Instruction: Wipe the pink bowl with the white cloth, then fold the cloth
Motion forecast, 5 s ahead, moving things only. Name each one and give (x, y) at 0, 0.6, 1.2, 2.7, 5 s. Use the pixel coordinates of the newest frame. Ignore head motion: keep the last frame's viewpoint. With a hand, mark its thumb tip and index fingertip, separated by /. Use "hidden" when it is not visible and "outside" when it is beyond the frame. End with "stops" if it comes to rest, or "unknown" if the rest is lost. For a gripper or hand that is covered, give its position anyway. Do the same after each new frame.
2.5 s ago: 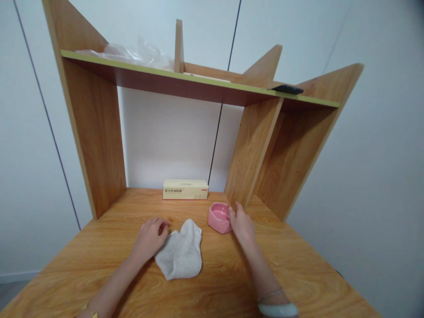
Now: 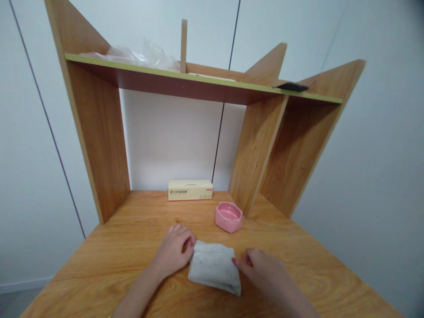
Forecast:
pink bowl: (229, 216) (229, 216) (229, 216) (229, 216) (140, 217)
white cloth: (214, 266) (243, 244) stops
left hand: (188, 245)/(192, 248) (184, 242)/(189, 244) (180, 243)/(189, 231) (177, 245)/(189, 230) unknown
right hand: (238, 258)/(244, 269) (260, 235)/(263, 235) (186, 254)/(177, 233) (186, 254)/(179, 234) (152, 214)/(156, 207)

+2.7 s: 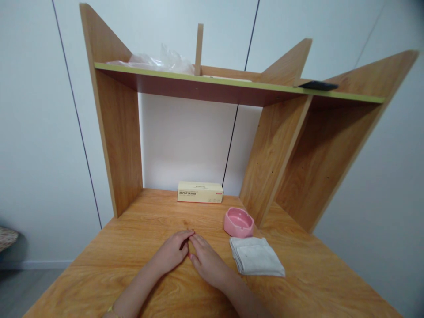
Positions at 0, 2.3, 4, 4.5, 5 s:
pink bowl: (238, 223) (150, 215) stops
white cloth: (256, 256) (256, 256) (137, 245) (141, 246) (141, 246)
right hand: (192, 258)/(186, 235) (161, 213)/(166, 206) (149, 237)/(151, 228) (215, 247)/(208, 231) (214, 247)/(207, 232)

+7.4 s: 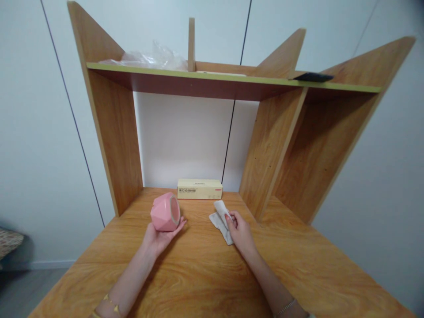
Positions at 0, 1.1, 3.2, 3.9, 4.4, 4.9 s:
pink bowl: (165, 213) (196, 228) (199, 228) (199, 225) (193, 230) (198, 225)
white cloth: (222, 221) (214, 227) (218, 224) (217, 229) (213, 231) (217, 234)
left hand: (166, 217)/(170, 209) (203, 238)/(192, 208) (192, 241)/(191, 216) (199, 233)/(191, 206) (197, 229)/(188, 215) (191, 224)/(188, 209)
right hand: (228, 217)/(226, 218) (210, 227)/(217, 211) (218, 213)/(215, 209) (219, 217)/(214, 216) (210, 219)/(209, 220) (218, 219)/(215, 220)

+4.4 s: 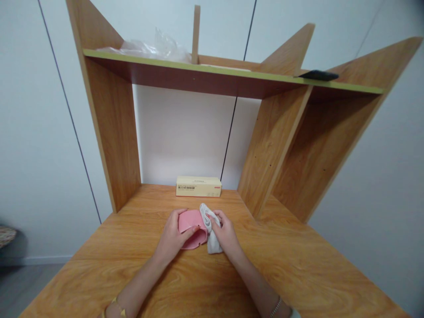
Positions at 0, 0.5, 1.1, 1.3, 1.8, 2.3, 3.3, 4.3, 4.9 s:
pink bowl: (192, 228) (196, 222) (200, 221) (199, 223) (195, 221) (194, 222) (194, 224) (197, 229) (197, 227)
white cloth: (211, 229) (215, 231) (222, 225) (218, 224) (217, 223) (218, 224) (217, 235) (217, 228) (217, 228)
left hand: (196, 226)/(187, 212) (190, 222)/(187, 206) (198, 235)/(193, 212) (198, 240)/(192, 216) (195, 237)/(188, 215) unknown
right hand: (209, 217)/(208, 218) (216, 216)/(214, 218) (223, 211)/(221, 212) (218, 211)/(218, 210) (216, 213)/(215, 212) (218, 212)/(216, 212) (215, 217)/(213, 221) (216, 214)/(214, 215) (215, 214)/(214, 215)

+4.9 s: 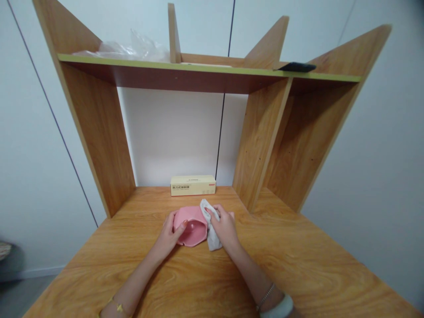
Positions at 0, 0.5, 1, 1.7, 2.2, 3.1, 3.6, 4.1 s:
pink bowl: (191, 225) (188, 222) (185, 223) (183, 217) (187, 216) (183, 215) (183, 215) (181, 212)
white cloth: (211, 224) (211, 229) (208, 229) (208, 224) (206, 223) (203, 224) (203, 223) (200, 224)
left hand: (187, 221)/(184, 213) (181, 214)/(181, 214) (175, 212)/(180, 213) (172, 212)/(185, 215) (179, 215)/(190, 218) (180, 215)/(186, 217) (178, 215)/(186, 217) (181, 218)/(182, 217)
right hand: (208, 211)/(208, 212) (208, 214)/(206, 216) (206, 215)/(204, 216) (206, 213)/(208, 213) (206, 212)/(207, 212) (202, 216)/(204, 217) (201, 217)/(204, 217) (195, 223)/(197, 222)

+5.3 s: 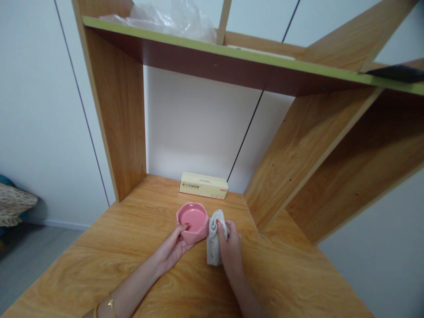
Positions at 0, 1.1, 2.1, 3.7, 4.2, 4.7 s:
white cloth: (215, 237) (205, 233) (208, 232) (222, 224) (215, 228) (219, 241)
left hand: (190, 225)/(191, 225) (200, 240)/(188, 228) (198, 240)/(192, 225) (198, 239)/(192, 223) (191, 224)/(186, 221) (179, 212)/(183, 214)
right hand: (218, 225)/(217, 226) (210, 225)/(204, 232) (211, 225)/(208, 227) (205, 226)/(202, 233) (216, 216)/(215, 213) (228, 234)/(225, 233)

